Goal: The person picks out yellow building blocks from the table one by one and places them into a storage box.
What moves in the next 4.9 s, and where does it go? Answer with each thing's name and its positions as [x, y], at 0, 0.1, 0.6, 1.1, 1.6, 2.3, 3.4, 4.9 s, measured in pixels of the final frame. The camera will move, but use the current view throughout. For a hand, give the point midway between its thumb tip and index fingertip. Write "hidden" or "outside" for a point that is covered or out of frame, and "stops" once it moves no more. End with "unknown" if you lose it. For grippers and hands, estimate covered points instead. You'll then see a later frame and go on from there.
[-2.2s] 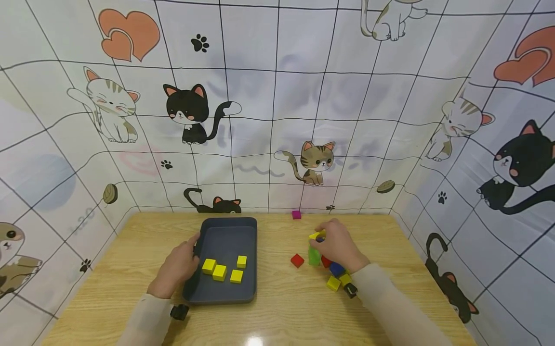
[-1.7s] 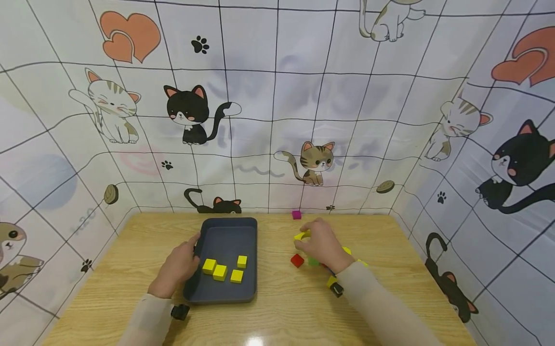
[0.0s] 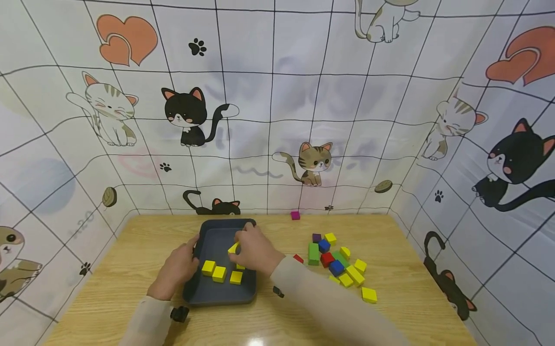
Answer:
yellow triangular block: [233, 249] [231, 251] [230, 269] [232, 265] [237, 258] stops
yellow cube block: [330, 238] [330, 238] [330, 238] [330, 238] [330, 238] [330, 238] [329, 237] [315, 235]
right hand: [236, 251] [233, 252] [230, 256] [235, 253] [255, 246] [293, 237] [330, 242] [316, 237]

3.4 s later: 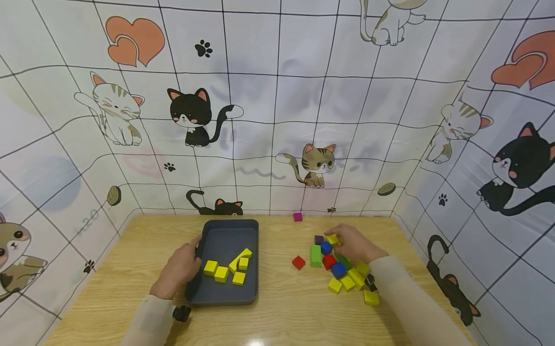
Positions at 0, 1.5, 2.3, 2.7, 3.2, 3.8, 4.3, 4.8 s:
yellow cube block: [331, 239] [317, 237] [258, 267] [251, 274] [250, 279] stops
right hand: [332, 244] [319, 238] [258, 269] [250, 277] [250, 281] [253, 275] [270, 268] [302, 255]

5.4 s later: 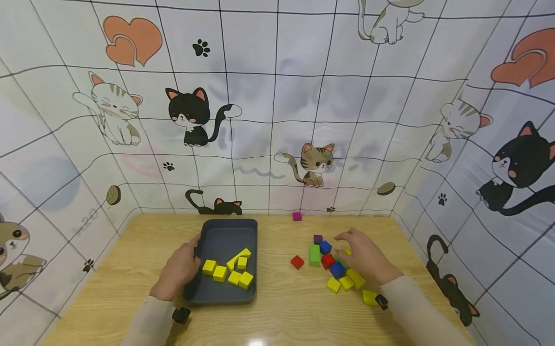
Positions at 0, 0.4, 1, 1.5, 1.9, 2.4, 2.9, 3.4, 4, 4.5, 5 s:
yellow half-round block: [347, 252] [347, 252] [344, 253] [343, 252] [338, 243] [309, 238] [275, 239] [237, 247] [222, 256] stops
right hand: [339, 248] [346, 253] [346, 257] [345, 255] [339, 246] [311, 239] [277, 242] [239, 249] [224, 257] [229, 255] [248, 256]

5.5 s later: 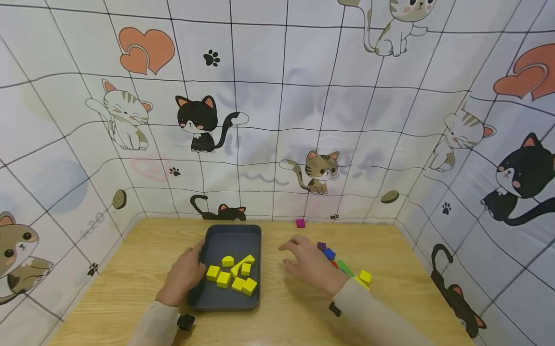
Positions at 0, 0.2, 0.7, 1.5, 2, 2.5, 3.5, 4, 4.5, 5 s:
long yellow rectangular block: [362, 284] [362, 284] [362, 284] [362, 284] [357, 283] [356, 281] [353, 273] [344, 266] [323, 261] [298, 255]
right hand: [285, 256] [301, 256] [336, 261] [357, 279] [356, 284] [357, 282] [354, 273] [343, 267] [322, 260] [298, 256]

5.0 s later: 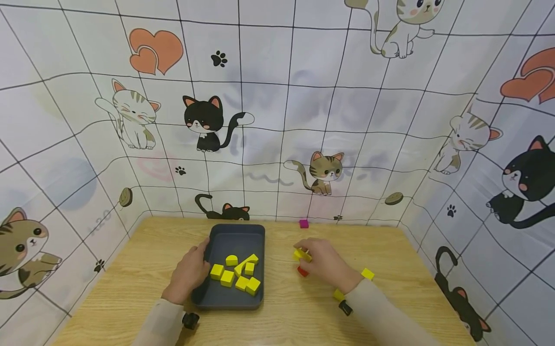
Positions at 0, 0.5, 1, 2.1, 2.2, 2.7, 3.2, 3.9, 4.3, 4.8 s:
long yellow rectangular block: [302, 255] [275, 251] [251, 245] [249, 250] stops
right hand: [301, 256] [273, 253] [252, 246] [250, 249] [250, 249] [260, 251] [290, 251] [339, 257] [355, 265] [364, 276]

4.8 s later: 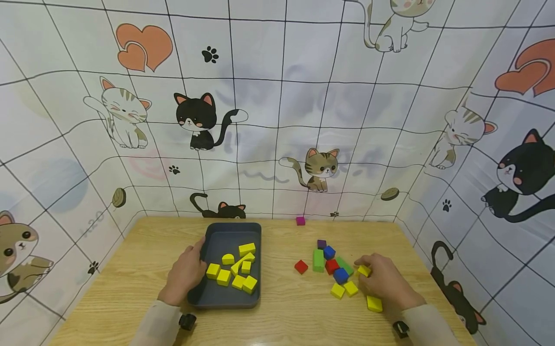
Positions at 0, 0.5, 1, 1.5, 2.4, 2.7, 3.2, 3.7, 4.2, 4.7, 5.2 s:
yellow cube block: [364, 271] [364, 271] [364, 271] [360, 265] [317, 262] [295, 265] [251, 277] [214, 291] [203, 296] stops
right hand: [361, 273] [361, 273] [361, 272] [357, 266] [318, 264] [295, 267] [249, 281] [213, 294] [201, 297] [213, 295] [241, 289]

